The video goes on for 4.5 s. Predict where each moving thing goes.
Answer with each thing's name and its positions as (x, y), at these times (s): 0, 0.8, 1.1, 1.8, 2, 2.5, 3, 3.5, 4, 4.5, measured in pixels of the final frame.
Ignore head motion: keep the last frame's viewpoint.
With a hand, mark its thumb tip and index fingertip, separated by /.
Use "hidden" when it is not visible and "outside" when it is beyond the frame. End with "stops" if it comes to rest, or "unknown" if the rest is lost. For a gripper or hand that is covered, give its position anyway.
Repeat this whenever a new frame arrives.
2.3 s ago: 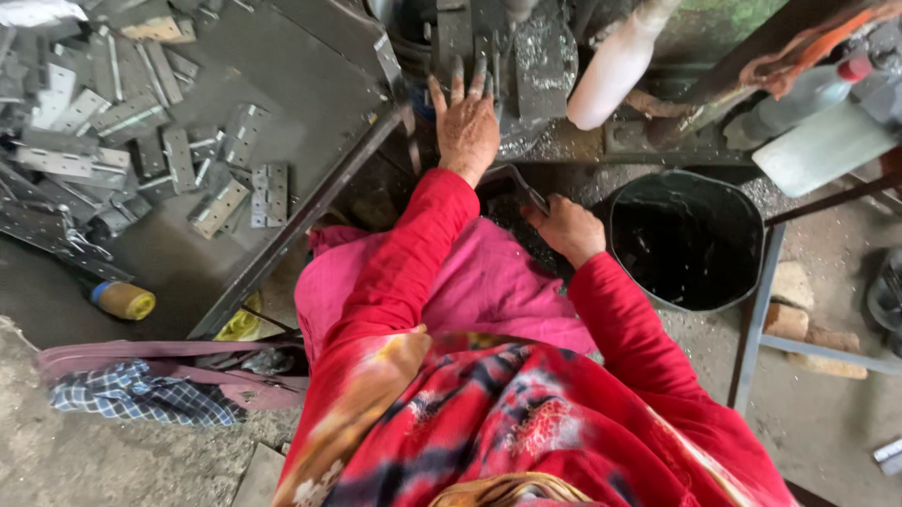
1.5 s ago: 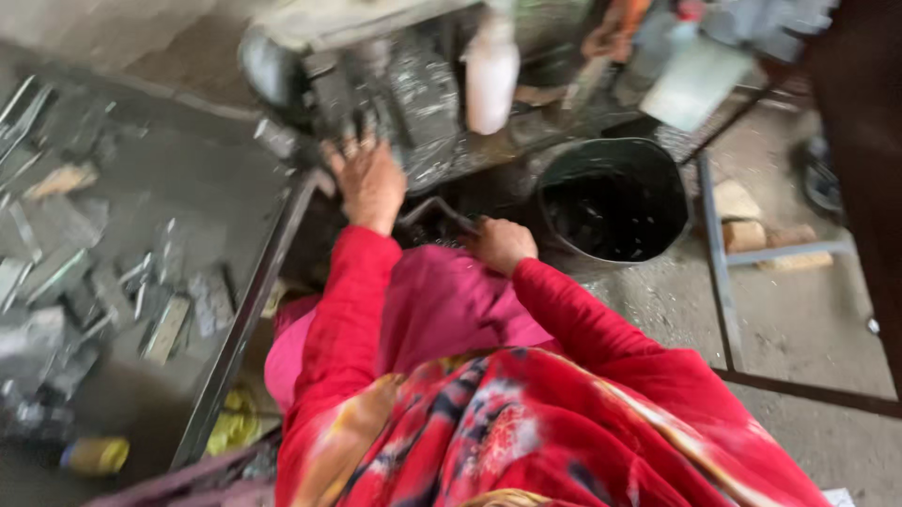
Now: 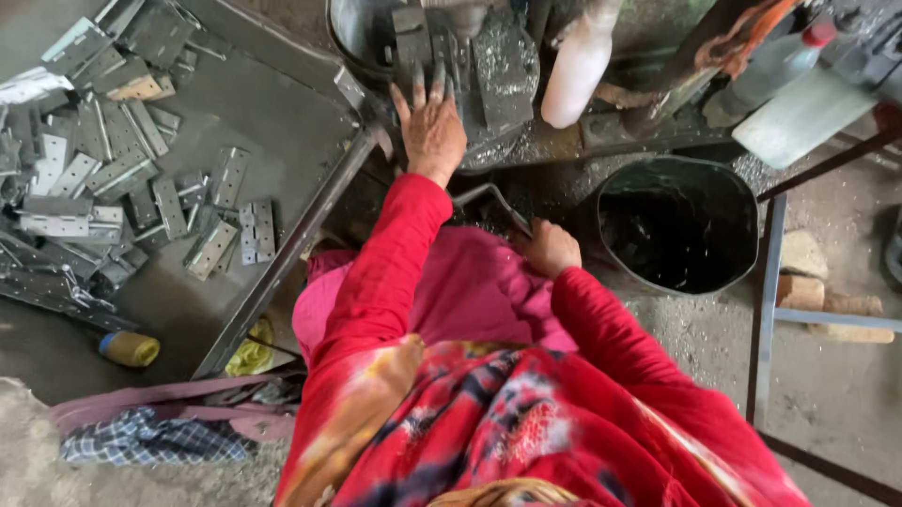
bent metal lever handle: (507, 206) (509, 190) (498, 174) (499, 172) (498, 170) (496, 180) (488, 199) (487, 199) (494, 188) (492, 198)
steel hinge: (257, 232) (257, 232) (271, 217) (299, 156) (399, 119) (444, 95) (435, 77) (429, 80) (430, 63) (435, 50)
left hand: (450, 106)/(444, 77) (320, 165)/(300, 155) (292, 217)/(270, 215) (295, 170)/(291, 153) (388, 115)/(379, 89) (469, 134)/(449, 117) (447, 128)/(436, 103) (446, 130)/(441, 115) (444, 111)/(440, 108) (451, 94)/(445, 83)
right hand: (506, 234)/(530, 233) (517, 217)/(536, 203) (504, 188)/(526, 185) (511, 193)/(531, 188) (512, 186)/(532, 183) (497, 207)/(526, 192) (494, 221)/(519, 217) (493, 225)/(521, 222) (503, 218)/(530, 214) (508, 232)/(519, 217)

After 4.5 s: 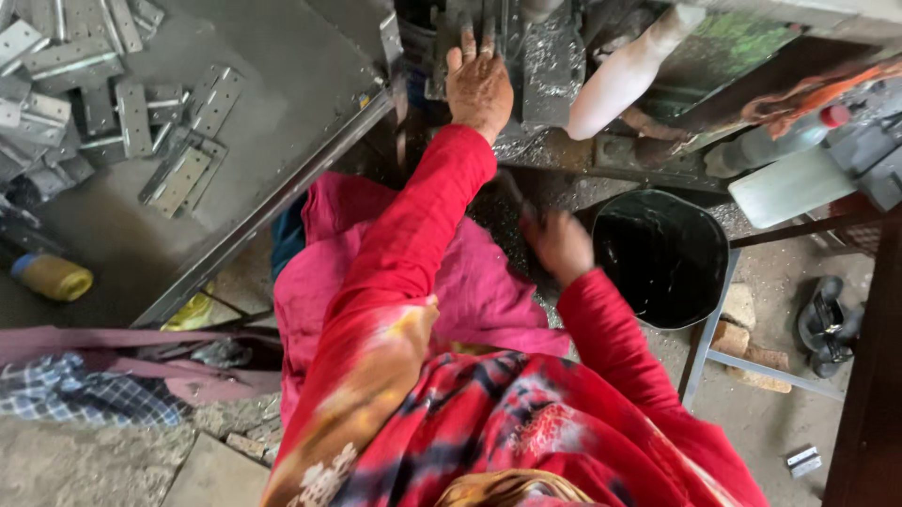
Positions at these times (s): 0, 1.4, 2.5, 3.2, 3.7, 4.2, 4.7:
bent metal lever handle: (513, 190) (542, 179) (523, 195) (527, 197) (527, 201) (520, 205) (517, 203)
steel hinge: (496, 21) (526, 75) (497, 76) (505, 75) (504, 77) (503, 45) (499, 34)
left hand: (500, 73)/(495, 59) (532, 127)/(514, 102) (518, 131)/(489, 91) (518, 137)/(500, 88) (516, 156)/(498, 110) (509, 106)/(491, 77) (499, 100)/(498, 69)
right hand: (522, 229)/(534, 216) (534, 210)/(565, 197) (518, 218)/(545, 211) (519, 226)/(548, 220) (520, 224)/(547, 221) (520, 233)/(540, 228) (519, 233)/(539, 234)

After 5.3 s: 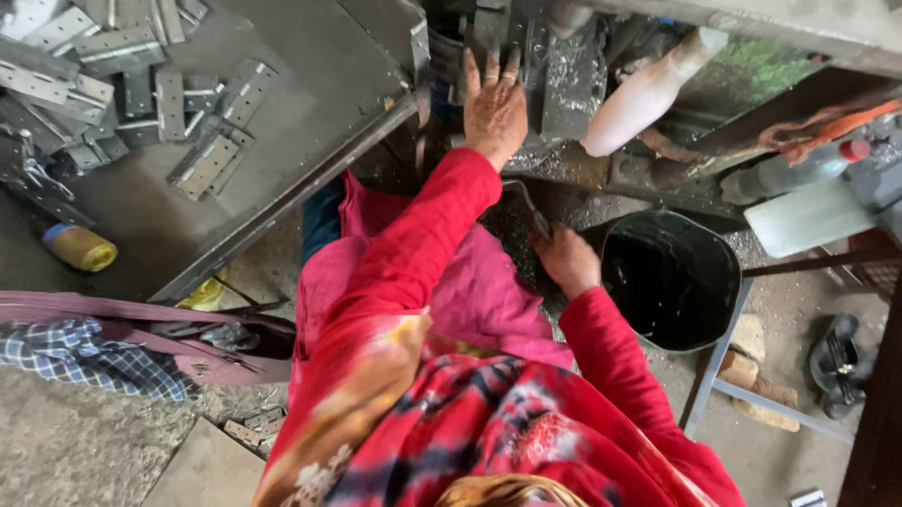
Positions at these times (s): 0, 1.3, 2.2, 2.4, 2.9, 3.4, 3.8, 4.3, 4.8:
bent metal lever handle: (530, 207) (531, 182) (531, 183) (538, 193) (539, 198) (541, 203) (542, 206) stops
steel hinge: (171, 106) (171, 106) (274, 107) (315, 102) (571, 193) (563, 172) (527, 136) (527, 91) (533, 82)
left hand: (514, 99)/(518, 74) (310, 122)/(279, 104) (264, 124)/(269, 128) (317, 119)/(316, 105) (572, 195)/(570, 173) (542, 154)/(538, 131) (537, 161)/(517, 132) (538, 114)/(521, 87) (527, 118)/(523, 95)
right hand: (532, 232)/(555, 235) (570, 191)/(580, 195) (540, 218)/(572, 196) (538, 232)/(562, 193) (570, 220)/(594, 181) (594, 196)/(608, 161) (536, 233)/(561, 219) (538, 240)/(562, 234) (542, 243)/(563, 254)

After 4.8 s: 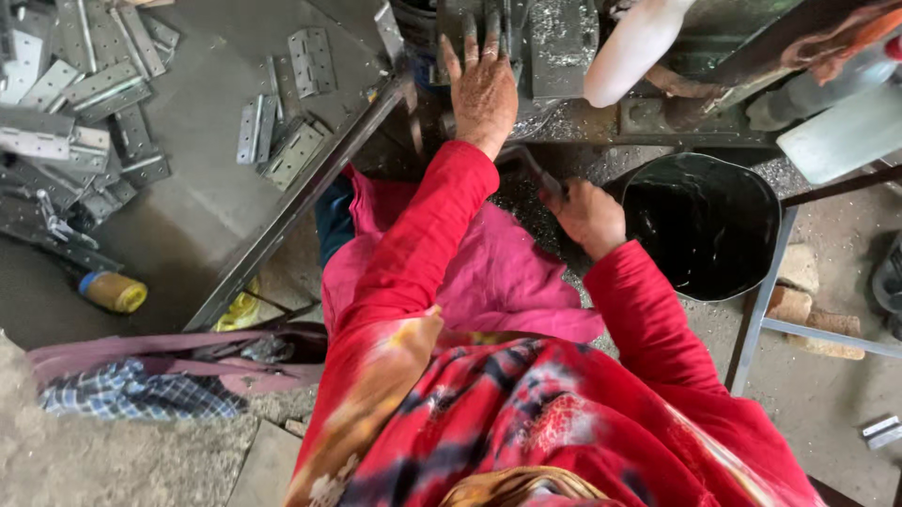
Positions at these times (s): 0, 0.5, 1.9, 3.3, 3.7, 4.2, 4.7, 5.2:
bent metal lever handle: (538, 169) (536, 172) (550, 149) (531, 176) (536, 165) (537, 174) (530, 173) (530, 168)
steel hinge: (503, 31) (505, 28) (526, 93) (499, 51) (505, 34) (507, 29) (504, 16) (494, 4)
left hand: (506, 72)/(499, 47) (503, 73)/(503, 47) (501, 147)/(506, 116) (509, 83)/(491, 61) (509, 85)/(500, 71) (506, 66)/(501, 47) (507, 55)/(500, 36) (379, 115)/(374, 92)
right hand: (545, 200)/(570, 207) (542, 196)/(562, 208) (561, 149)/(581, 145) (541, 197)/(566, 198) (541, 197)/(568, 203) (542, 201)/(564, 208) (541, 203)/(568, 207) (543, 193)/(570, 178)

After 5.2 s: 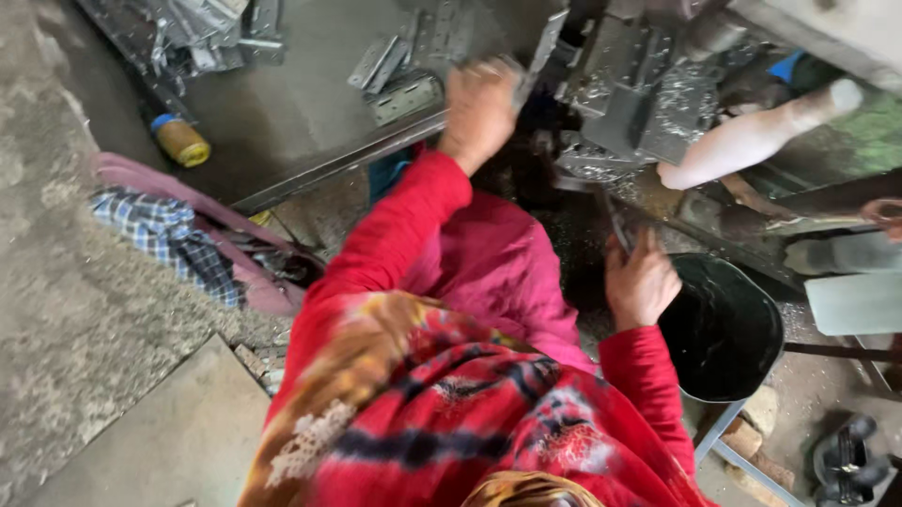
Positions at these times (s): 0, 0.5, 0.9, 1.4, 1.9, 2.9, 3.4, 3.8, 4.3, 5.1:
bent metal lever handle: (609, 211) (616, 203) (613, 204) (616, 208) (612, 199) (607, 212) (615, 209) (609, 223) (645, 206) (623, 204)
steel hinge: (378, 65) (387, 40) (377, 50) (606, 90) (628, 99) (637, 73) (643, 69) (650, 67) (649, 73) (646, 83)
left hand: (501, 101)/(507, 79) (383, 57)/(376, 49) (367, 69)/(361, 38) (587, 123)/(613, 100) (626, 135)/(613, 116) (615, 113)/(611, 109) (627, 98)/(629, 81) (632, 106)/(642, 77) (681, 103)/(695, 78) (650, 116)/(644, 68)
right hand: (611, 239)/(640, 237) (622, 228)/(649, 232) (617, 230)/(642, 237) (604, 238)/(631, 230) (601, 224)/(635, 229) (603, 235)/(622, 251) (605, 242)/(625, 254) (604, 243)/(637, 234) (693, 161)/(690, 170) (633, 215)/(654, 216)

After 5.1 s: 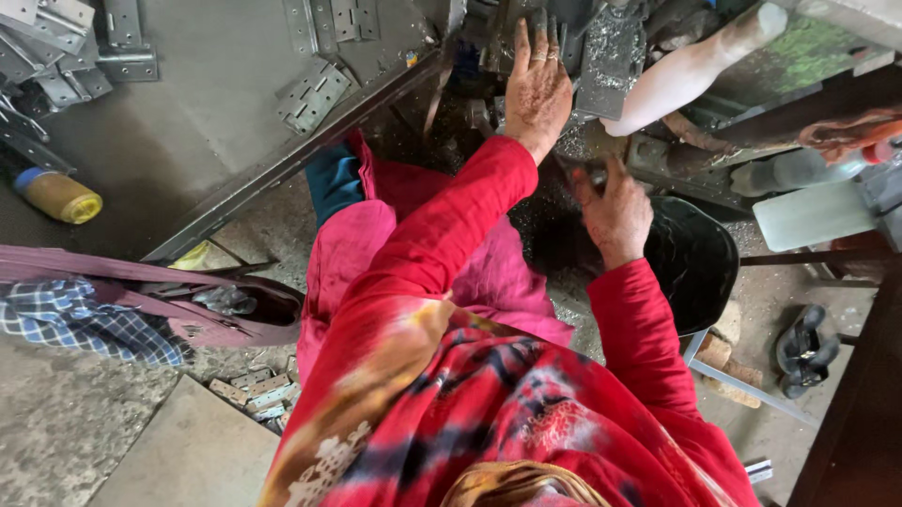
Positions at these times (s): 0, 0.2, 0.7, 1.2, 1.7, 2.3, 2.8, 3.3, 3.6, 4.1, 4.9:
bent metal lever handle: (564, 169) (544, 197) (545, 200) (547, 188) (546, 193) (554, 161) (555, 155) (581, 162) (565, 171) (561, 178) (559, 181)
steel hinge: (564, 39) (561, 42) (561, 40) (561, 24) (552, 24) (571, 11) (571, 11) (571, 11) hidden hidden hidden
steel hinge: (354, 18) (354, 18) (354, 18) (354, 18) (351, 12) (347, 6) (355, 45) (556, 77) (558, 56) (561, 53) (564, 35)
left hand: (573, 74)/(558, 24) (549, 79)/(554, 29) (550, 83)/(550, 51) (550, 73)/(549, 50) (544, 65)/(546, 37) (387, 39)/outside (354, 45)/(359, 29) (559, 129)/(558, 76) (558, 82)/(553, 45) (559, 91)/(551, 67) (558, 75)/(559, 45)
right hand: (575, 180)/(596, 176) (539, 224)/(560, 225) (538, 223)/(559, 228) (541, 223)/(560, 228) (542, 228)/(563, 222) (588, 153)/(608, 143) (581, 152)/(606, 152) (580, 172)/(609, 169) (567, 192)/(594, 190) (559, 208)/(580, 216) (557, 209)/(580, 212)

